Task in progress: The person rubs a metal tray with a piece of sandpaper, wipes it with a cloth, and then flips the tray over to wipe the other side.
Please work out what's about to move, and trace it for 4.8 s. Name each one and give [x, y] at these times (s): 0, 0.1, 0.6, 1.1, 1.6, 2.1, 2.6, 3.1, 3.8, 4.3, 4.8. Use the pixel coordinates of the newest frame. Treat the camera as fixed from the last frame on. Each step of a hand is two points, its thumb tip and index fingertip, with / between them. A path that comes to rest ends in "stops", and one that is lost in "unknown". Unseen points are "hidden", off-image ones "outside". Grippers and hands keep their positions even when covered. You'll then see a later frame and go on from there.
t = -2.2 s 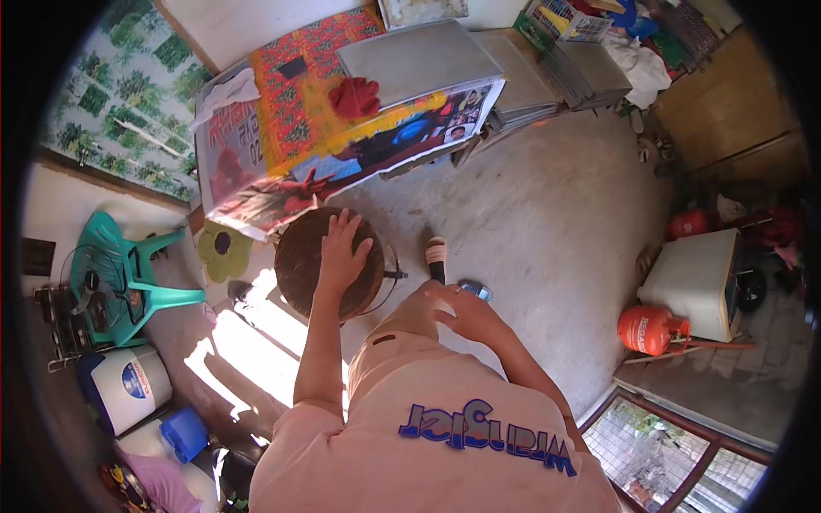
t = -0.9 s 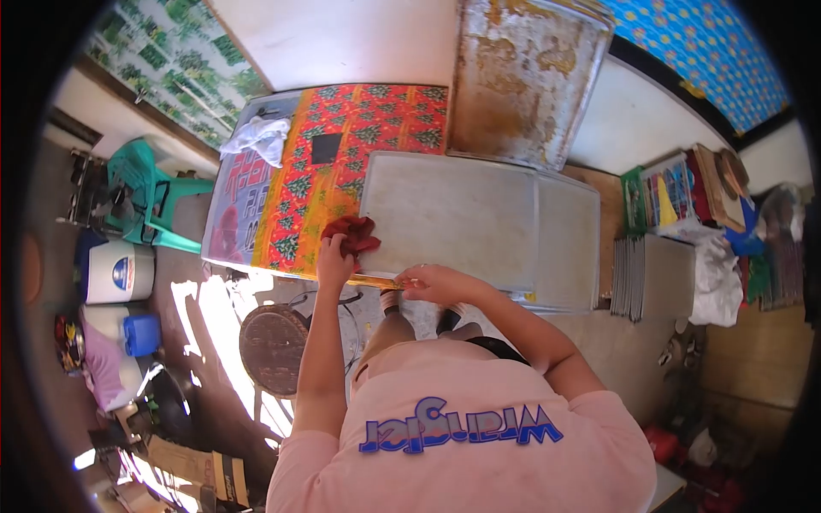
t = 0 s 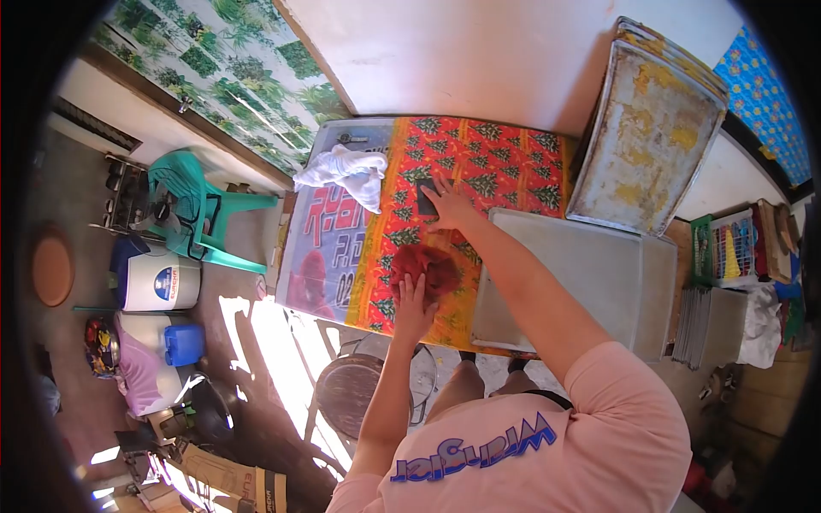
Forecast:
metal tray: [571, 282] [571, 282] [571, 282] [571, 282] [550, 284] [500, 293] [478, 288] [480, 264] [479, 266] stops
dark piece of sandpaper: [427, 196] [426, 201] [458, 212] [590, 302] [617, 308] [573, 318] [541, 298] [519, 301] [513, 272] [484, 330] [483, 262]
red cloth: [426, 271] [425, 271] [360, 270] stops
left hand: [436, 306]/[421, 275] [436, 308]/[420, 276] [466, 332]/[464, 303] [476, 318]/[461, 305] [453, 295]/[440, 288] [419, 343]/[406, 334] [389, 347]/[382, 330] [412, 351]/[401, 335] [432, 357]/[413, 336] stops
right hand: [429, 226]/[428, 190] [432, 228]/[430, 195] [466, 221]/[466, 206] [600, 303]/[601, 294] [628, 298]/[625, 300] [580, 306]/[586, 301] [546, 286]/[553, 279] [517, 312]/[518, 304] [509, 295]/[501, 280] [483, 335]/[470, 324] [478, 276]/[469, 263]

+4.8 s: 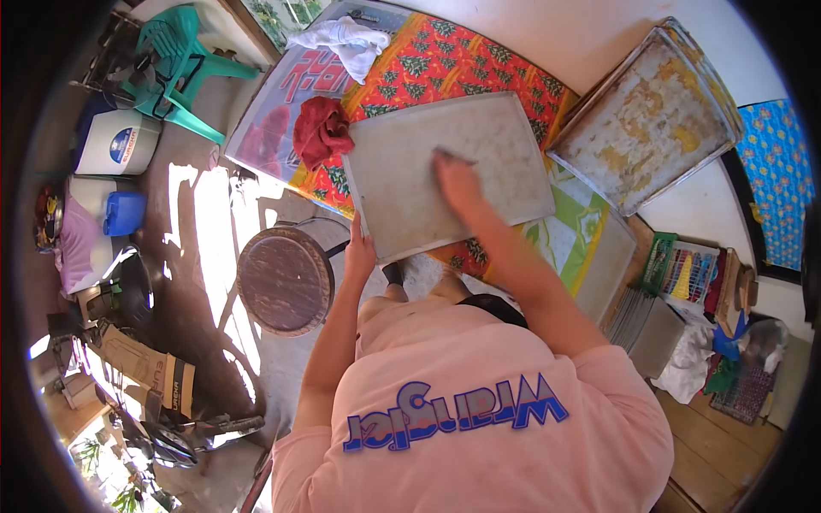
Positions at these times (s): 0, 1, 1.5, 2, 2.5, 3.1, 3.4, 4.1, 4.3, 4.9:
dark piece of sandpaper: [452, 160] [455, 217] [400, 193] [385, 193] [373, 191] [466, 137] [461, 160] [443, 205] [479, 187] [384, 244]
right hand: [442, 171]/[437, 157] [454, 229]/[443, 212] [407, 223]/[389, 207] [384, 212]/[370, 197] [372, 196]/[368, 183] [454, 148]/[458, 137] [457, 169]/[459, 153] [439, 218]/[437, 199] [477, 199]/[476, 184] [391, 258]/[368, 241]

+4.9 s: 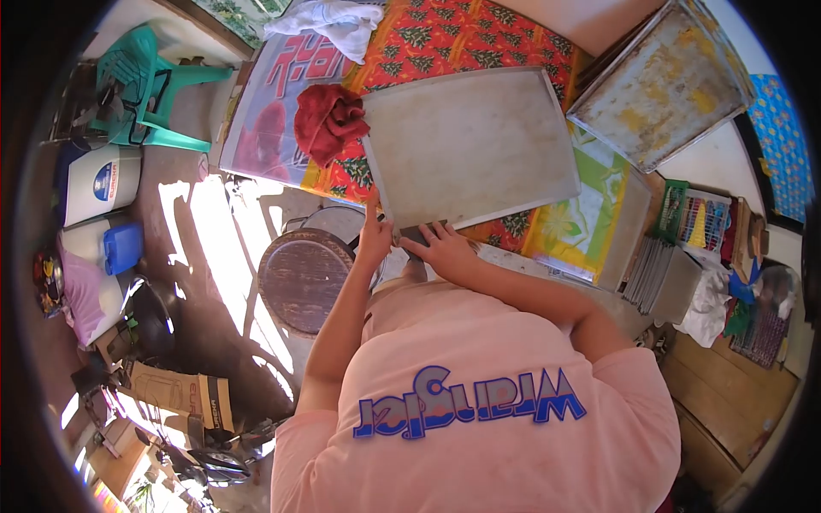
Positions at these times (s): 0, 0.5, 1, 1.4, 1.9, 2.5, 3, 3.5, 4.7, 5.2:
dark piece of sandpaper: [421, 235] [421, 177] [493, 133] [528, 153] [477, 195] [427, 122] [503, 100] [484, 142] [448, 226] [470, 210]
right hand: [430, 249]/[404, 235] [429, 204]/[407, 187] [485, 153]/[479, 133] [529, 170]/[527, 149] [476, 210]/[466, 191] [422, 139]/[415, 118] [501, 105]/[503, 95] [480, 152]/[476, 133] [456, 246]/[434, 235] [485, 233]/[462, 220]

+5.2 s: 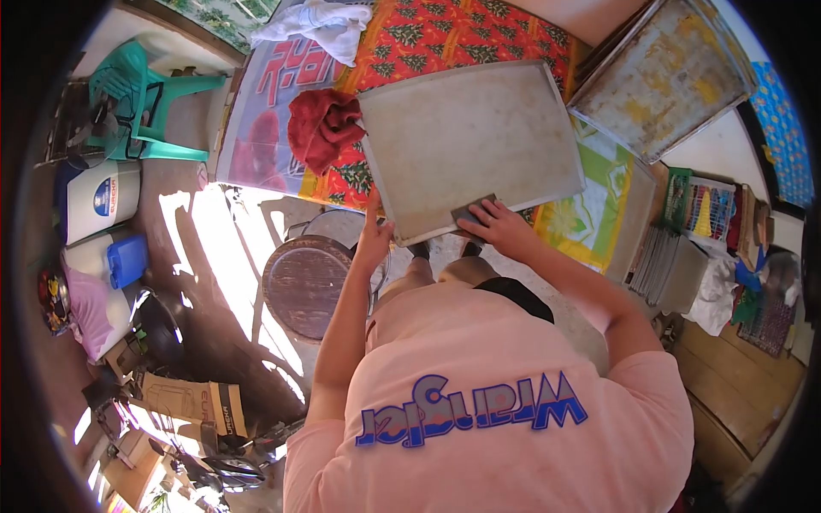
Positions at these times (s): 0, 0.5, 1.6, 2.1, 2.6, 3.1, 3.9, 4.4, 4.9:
dark piece of sandpaper: [472, 212] [489, 218] [427, 103] [417, 102] [414, 178] [462, 150] [538, 122] [445, 123] [400, 79]
right hand: [488, 234]/[464, 222] [504, 236]/[485, 220] [422, 121]/[420, 99] [408, 128]/[404, 108] [417, 186]/[410, 170] [453, 171]/[454, 151] [525, 130]/[535, 115] [437, 141]/[441, 119] [393, 100]/[394, 76]

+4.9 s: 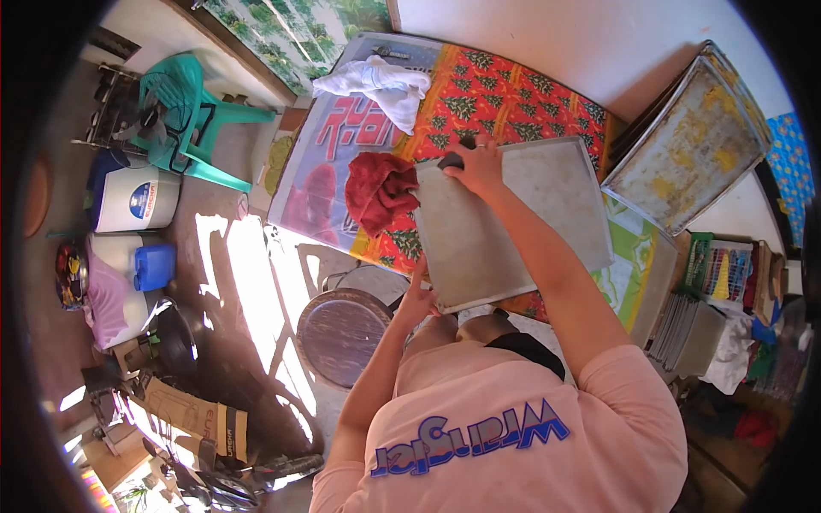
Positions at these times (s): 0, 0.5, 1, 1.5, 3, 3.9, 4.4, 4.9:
dark piece of sandpaper: [455, 154] [461, 182] [459, 244] [542, 222] [551, 184] [559, 178] [522, 167] [475, 169]
right hand: [447, 173]/[449, 151] [454, 200]/[457, 176] [461, 262]/[455, 240] [538, 233]/[545, 210] [546, 199]/[550, 178] [552, 194]/[558, 175] [520, 179]/[530, 158] [467, 187]/[473, 164]

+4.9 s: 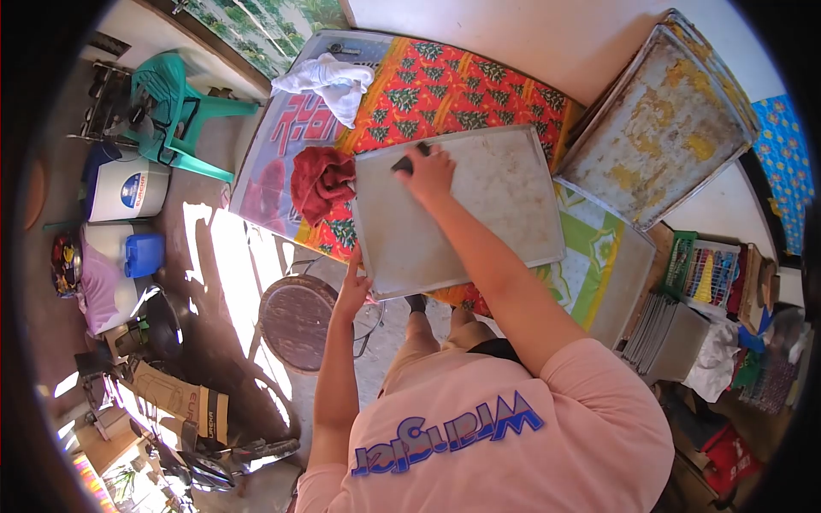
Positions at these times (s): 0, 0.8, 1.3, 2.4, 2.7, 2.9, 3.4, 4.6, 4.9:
dark piece of sandpaper: [409, 159] [399, 236] [432, 257] [390, 161] [381, 229] [403, 248] [517, 198] [519, 237] [496, 258]
right hand: [401, 177]/[408, 155] [402, 258]/[394, 237] [438, 281]/[425, 259] [381, 177]/[391, 154] [381, 254]/[376, 229] [403, 267]/[394, 244] [501, 218]/[506, 196] [512, 258]/[516, 236] [497, 279]/[491, 254]

